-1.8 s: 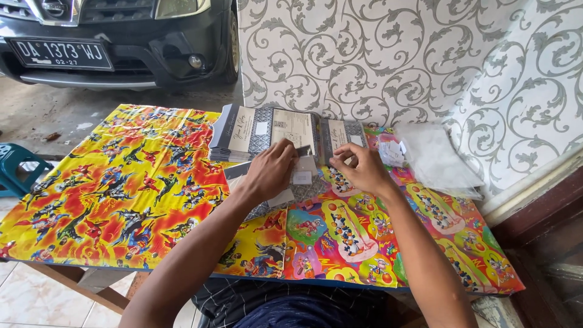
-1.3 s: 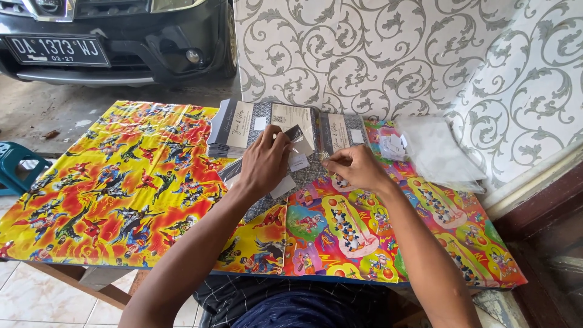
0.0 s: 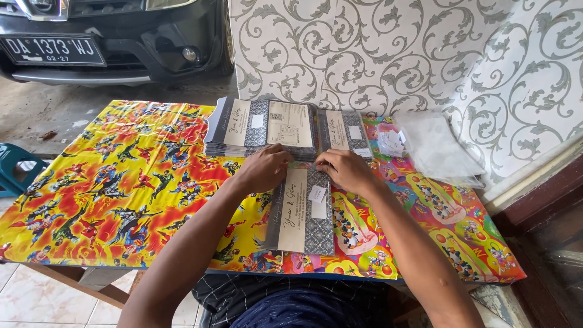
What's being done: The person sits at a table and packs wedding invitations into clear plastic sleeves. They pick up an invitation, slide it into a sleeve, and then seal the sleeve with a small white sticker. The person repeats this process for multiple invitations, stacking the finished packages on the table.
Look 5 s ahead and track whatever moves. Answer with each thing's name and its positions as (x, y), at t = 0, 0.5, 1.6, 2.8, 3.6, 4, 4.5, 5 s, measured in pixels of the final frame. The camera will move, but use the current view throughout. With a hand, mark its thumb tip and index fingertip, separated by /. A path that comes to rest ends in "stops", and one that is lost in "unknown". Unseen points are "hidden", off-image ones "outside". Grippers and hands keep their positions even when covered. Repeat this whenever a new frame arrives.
left hand: (284, 169)/(291, 163) (285, 166)/(289, 167) (286, 169)/(289, 168) (285, 173)/(286, 176) (277, 180)/(284, 179) (273, 170)/(283, 172) stops
right hand: (316, 168)/(319, 167) (319, 164)/(324, 164) (324, 170)/(323, 170) (330, 172)/(323, 174) (342, 174)/(331, 182) (336, 165)/(331, 162) (288, 167)/(300, 164) (281, 170)/(294, 170)

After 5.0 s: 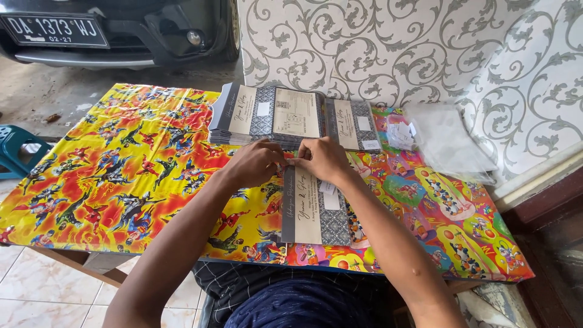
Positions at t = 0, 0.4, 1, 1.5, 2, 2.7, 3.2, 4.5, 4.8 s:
right hand: (288, 161)/(302, 161) (292, 160)/(304, 159) (301, 163)/(319, 159) (304, 164)/(323, 160) (323, 166)/(341, 160) (335, 169)/(350, 162) (330, 160)/(346, 162) (292, 162)/(315, 167) (300, 162)/(324, 165)

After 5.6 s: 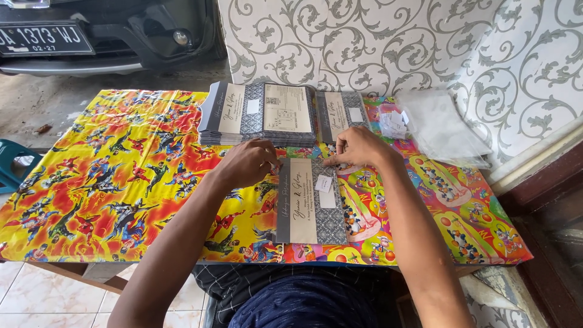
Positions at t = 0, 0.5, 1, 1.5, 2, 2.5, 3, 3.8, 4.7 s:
grey and cream wedding invitation in clear plastic sleeve: (311, 200) (310, 201) (311, 200) (315, 203) (316, 203) (319, 190) (317, 126) (315, 102) (312, 114)
left hand: (270, 164)/(280, 165) (271, 164)/(280, 164) (271, 163)/(282, 161) (283, 173)/(280, 169) (295, 182)/(282, 159) (291, 168)/(285, 136) (285, 155)/(286, 140) (292, 148)/(293, 146) (284, 152)/(283, 147)
right hand: (323, 164)/(342, 159) (331, 167)/(346, 159) (323, 175)/(330, 160) (325, 177)/(330, 163) (324, 177)/(328, 162) (311, 146)/(314, 149) (359, 97)/(357, 98) (333, 107)/(340, 103) (332, 119)/(337, 115)

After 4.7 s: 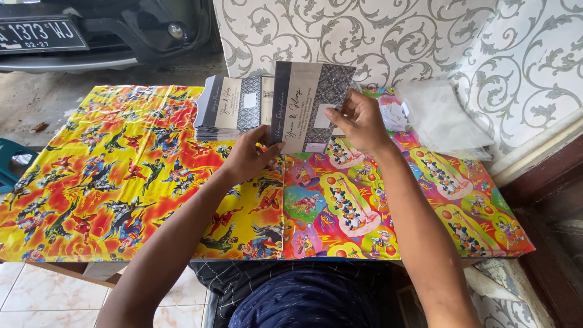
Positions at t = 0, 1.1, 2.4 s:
grey and cream wedding invitation in clear plastic sleeve: (309, 107) (295, 130) (299, 83)
left hand: (281, 146)/(280, 141) (263, 125)/(257, 112) (271, 130)/(269, 118)
right hand: (330, 111)/(334, 107) (332, 132)/(330, 115) (325, 114)/(326, 112)

